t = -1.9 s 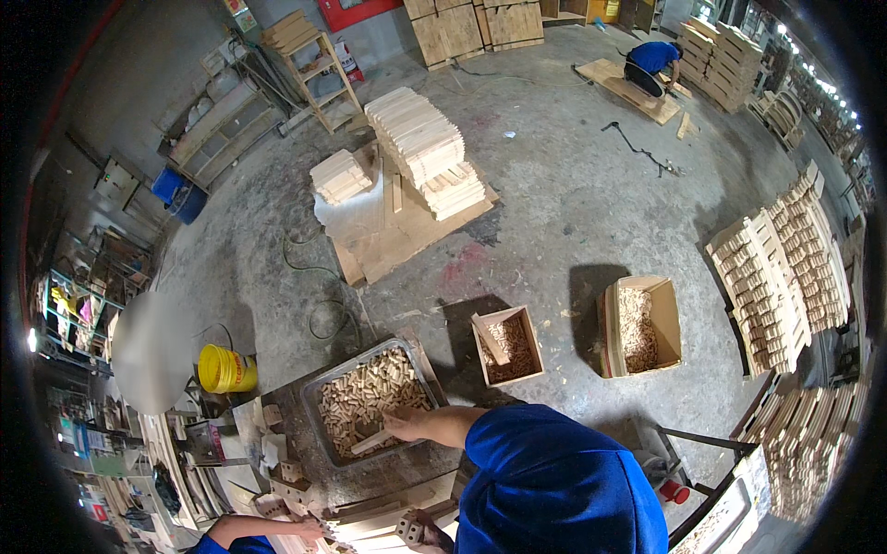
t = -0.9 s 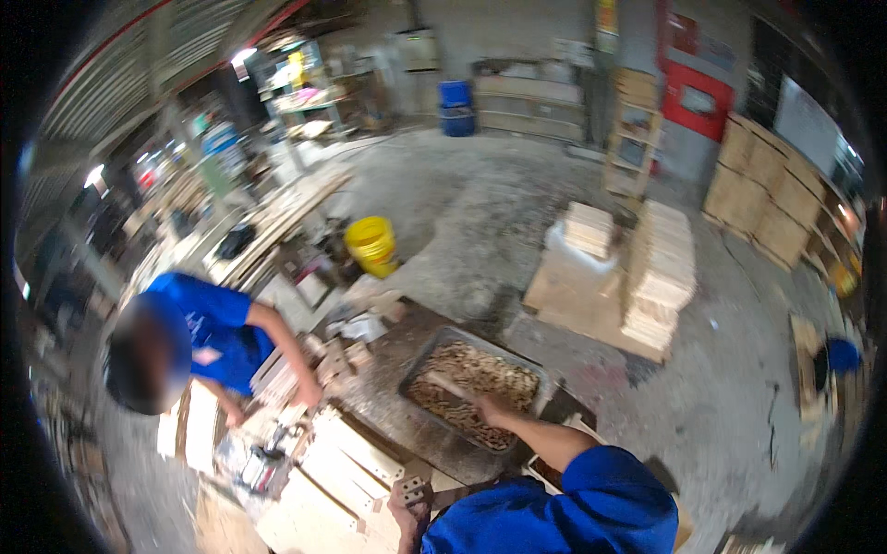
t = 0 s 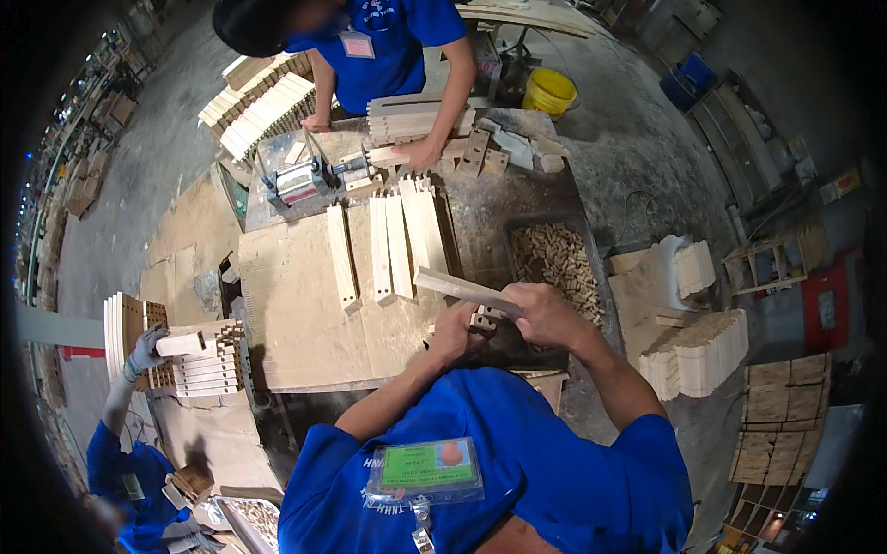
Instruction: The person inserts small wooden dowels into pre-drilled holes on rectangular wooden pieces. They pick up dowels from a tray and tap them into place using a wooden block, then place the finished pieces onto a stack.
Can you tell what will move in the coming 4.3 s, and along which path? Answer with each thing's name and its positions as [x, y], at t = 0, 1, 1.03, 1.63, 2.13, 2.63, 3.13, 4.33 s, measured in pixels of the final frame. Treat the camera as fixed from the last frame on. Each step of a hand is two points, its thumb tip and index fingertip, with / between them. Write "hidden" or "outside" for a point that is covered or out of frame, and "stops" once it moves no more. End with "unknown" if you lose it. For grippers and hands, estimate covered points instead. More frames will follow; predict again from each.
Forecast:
wooden tapping stick: [468, 291] [487, 277] [483, 281] [449, 297] [532, 272] [497, 273] [578, 285] [533, 274]
drilled wooden piece: [486, 312] [493, 306] [493, 306] [487, 306] [465, 291] [448, 291] [348, 264] [361, 258]
drilled wooden piece: [481, 324] [485, 318] [484, 318] [485, 316] [460, 304] [445, 305] [334, 290] [462, 325]
left hand: [491, 329]/[490, 309] [496, 323]/[493, 301] [496, 323]/[493, 302] [492, 319]/[490, 306] [474, 299]/[463, 286] [462, 299]/[454, 284] [351, 258]/[324, 247] [484, 323]/[475, 305]
right hand: [516, 316]/[511, 301] [517, 302]/[521, 295] [513, 304]/[518, 295] [501, 304]/[502, 296] [527, 320]/[532, 300] [510, 321]/[511, 315] [568, 306]/[573, 307] [533, 300]/[541, 292]

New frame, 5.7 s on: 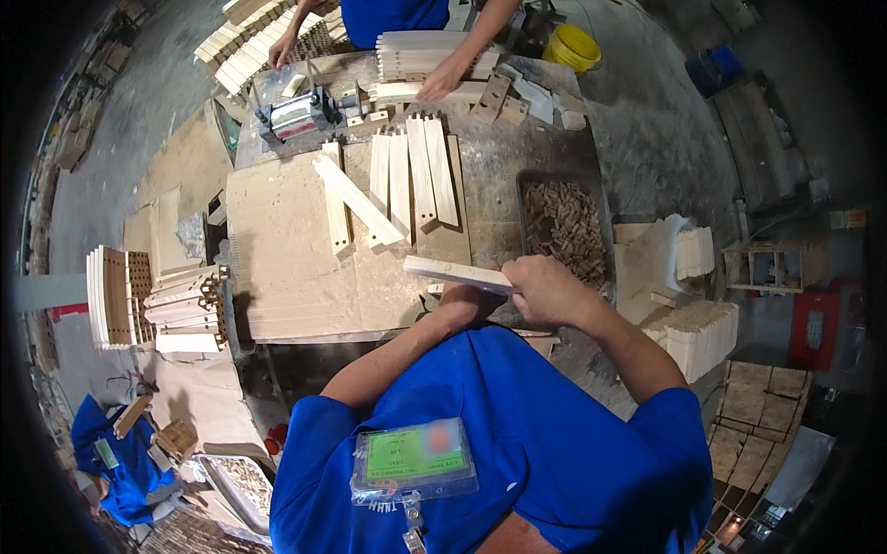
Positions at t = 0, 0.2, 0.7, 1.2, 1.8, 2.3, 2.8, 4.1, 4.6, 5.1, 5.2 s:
wooden tapping stick: [460, 274] [470, 255] [460, 258] [462, 249] [449, 278] [437, 260] [464, 260] [426, 263] [377, 284] [376, 304] [374, 306]
drilled wooden piece: [471, 295] [489, 281] [484, 277] [491, 274] [477, 289] [475, 272] [401, 268] [329, 200] stops
left hand: [505, 291]/[494, 283] [505, 286]/[498, 273] [495, 282]/[494, 259] [497, 287]/[496, 267] [499, 281]/[502, 266] [487, 277]/[487, 249] [438, 245]/[424, 249] [299, 246]/[275, 235] [235, 394]/[215, 352] [230, 359]/[204, 320] [210, 340]/[192, 306]
right hand: [516, 291]/[515, 281] [518, 286]/[515, 273] [504, 267]/[493, 254] [504, 262]/[494, 248] [497, 268]/[478, 262] [481, 263]/[472, 251] [497, 325]/[498, 299] [459, 307]/[462, 295] [412, 320]/[413, 304] [403, 340]/[405, 323] [400, 341]/[403, 324]

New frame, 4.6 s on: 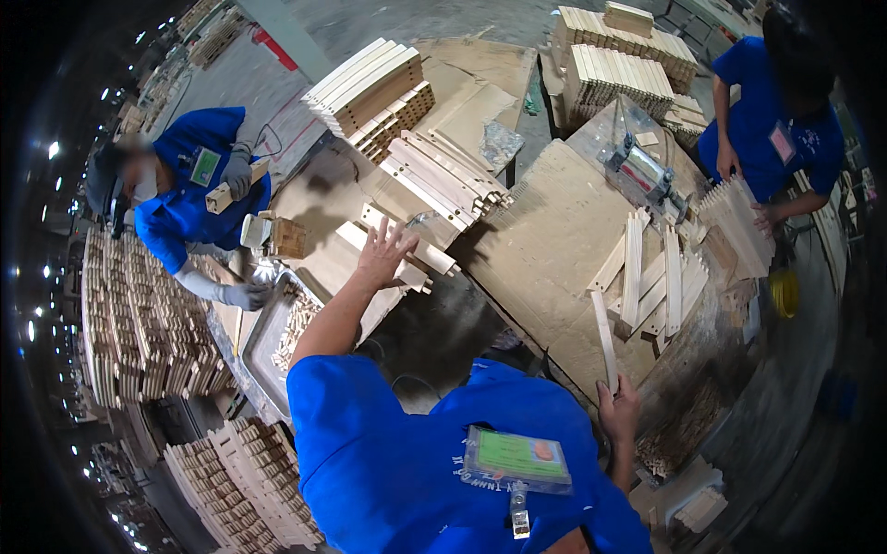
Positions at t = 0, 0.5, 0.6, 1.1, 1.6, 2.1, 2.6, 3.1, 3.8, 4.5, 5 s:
wooden tapping stick: [606, 341] [587, 350] [584, 350] [590, 360] [589, 358] [583, 352] [617, 371] [668, 430] [689, 403] [703, 427] [712, 379]
bundle of drilled wooden pieces: [427, 188] [427, 188] [427, 188] [427, 188] [427, 188] [430, 196] [425, 199] [533, 264] [635, 386] [633, 392] [640, 397]
left hand: [390, 275]/[417, 233] [428, 253]/[447, 207] [430, 223]/[453, 188] [442, 177]/[469, 164] [444, 159]/[463, 146] [428, 206]/[460, 186] [448, 213]/[464, 199] [542, 302]/[539, 273] [639, 416]/[651, 384] [635, 413]/[649, 377] [646, 420]/[655, 384]
right hand: [602, 385]/[611, 376] [579, 390]/[589, 380] [577, 388]/[588, 379] [575, 395]/[587, 387] [573, 394]/[584, 387] [571, 391]/[583, 383] [592, 392]/[593, 387] [643, 425]/[639, 430] [673, 424]/[682, 418] [697, 426]/[694, 421] [689, 406]/[687, 402]

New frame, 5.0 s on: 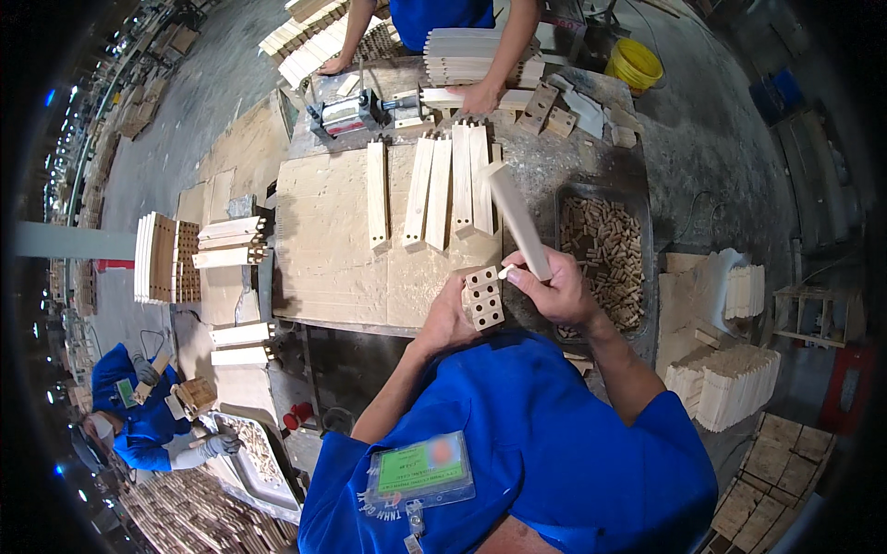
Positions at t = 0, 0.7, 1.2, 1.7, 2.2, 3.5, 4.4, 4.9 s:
wooden tapping stick: [518, 222] [486, 242] [581, 262] [560, 209] [455, 270] [474, 275] [488, 212] [471, 204]
bundle of drilled wooden pieces: [484, 298] [494, 295] [493, 294] [499, 292] [505, 291] [469, 288] [472, 284] [447, 282]
left hand: [501, 317]/[483, 275] [505, 313]/[486, 270] [504, 315]/[485, 270] [506, 312]/[491, 268] [508, 308]/[492, 265] [489, 305]/[463, 264] [498, 304]/[461, 254] [471, 287]/[443, 262]
right hand: [514, 272]/[510, 270] [506, 273]/[513, 266] [561, 287]/[558, 271] [540, 275]/[546, 269] [511, 268]/[510, 262] [530, 325]/[537, 295] [469, 265]/[468, 253] [466, 249]/[469, 239]

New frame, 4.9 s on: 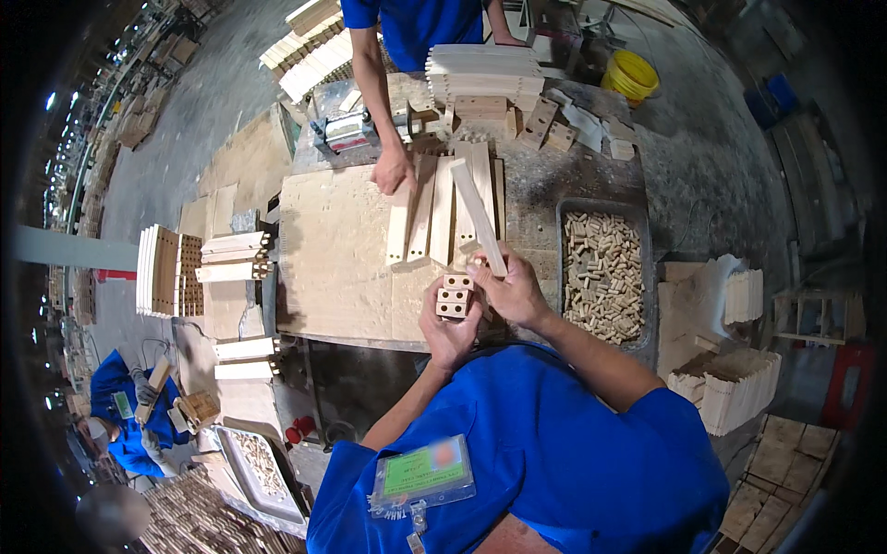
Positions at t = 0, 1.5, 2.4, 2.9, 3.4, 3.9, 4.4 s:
wooden tapping stick: [478, 219] [625, 222] [501, 292] [512, 256] [576, 207] [547, 209] [484, 253]
bundle of drilled wooden pieces: [455, 296] [498, 304] [503, 310] [507, 301] stops
drilled wooden piece: [462, 265] [522, 199] stops
left hand: [478, 301]/[450, 277] [513, 314]/[504, 286] [517, 323]/[514, 302] [517, 310]/[510, 288] [516, 304]/[506, 280] stops
right hand: [473, 263]/[476, 253] [609, 249]/[611, 249] [536, 302]/[538, 288] [532, 295]/[537, 283] [581, 266]/[574, 256] [561, 263]/[557, 256] [514, 287]/[524, 276]

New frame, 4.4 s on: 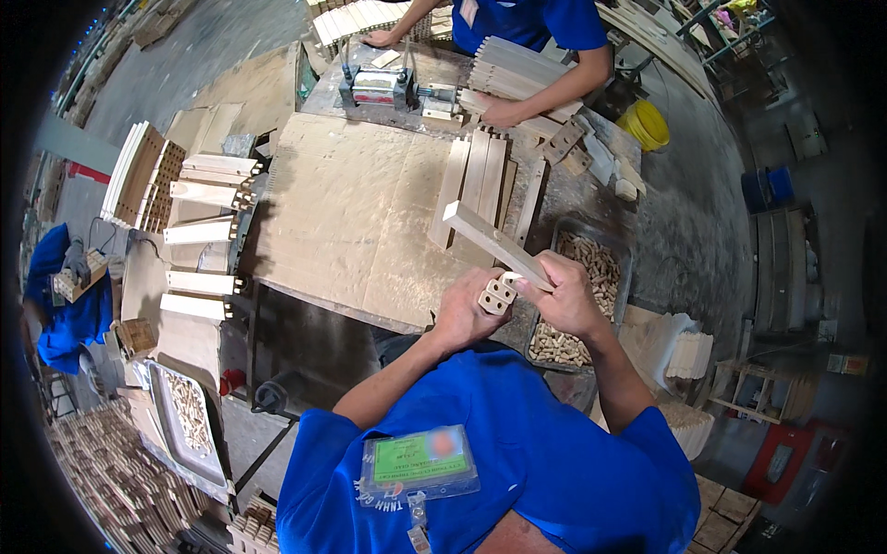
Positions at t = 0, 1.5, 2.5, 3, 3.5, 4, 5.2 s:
wooden tapping stick: [498, 245] [471, 265] [587, 258] [579, 256] [550, 242] [491, 272] [490, 273]
bundle of drilled wooden pieces: [498, 294] [458, 275] [415, 247] [460, 281] [486, 287] [503, 301] [503, 295]
drilled wooden piece: hidden [470, 247] [431, 196] stops
left hand: [508, 305]/[505, 274] [478, 281]/[464, 253] [441, 247]/[429, 219] [482, 288]/[476, 262] [498, 303]/[495, 270] [515, 312]/[510, 290] [513, 302]/[510, 280]
right hand: [518, 285]/[530, 277] [518, 312]/[520, 288] [584, 282]/[589, 278] [573, 278]/[581, 269] [543, 281]/[543, 276] [531, 295]/[534, 288] [528, 287]/[529, 280]

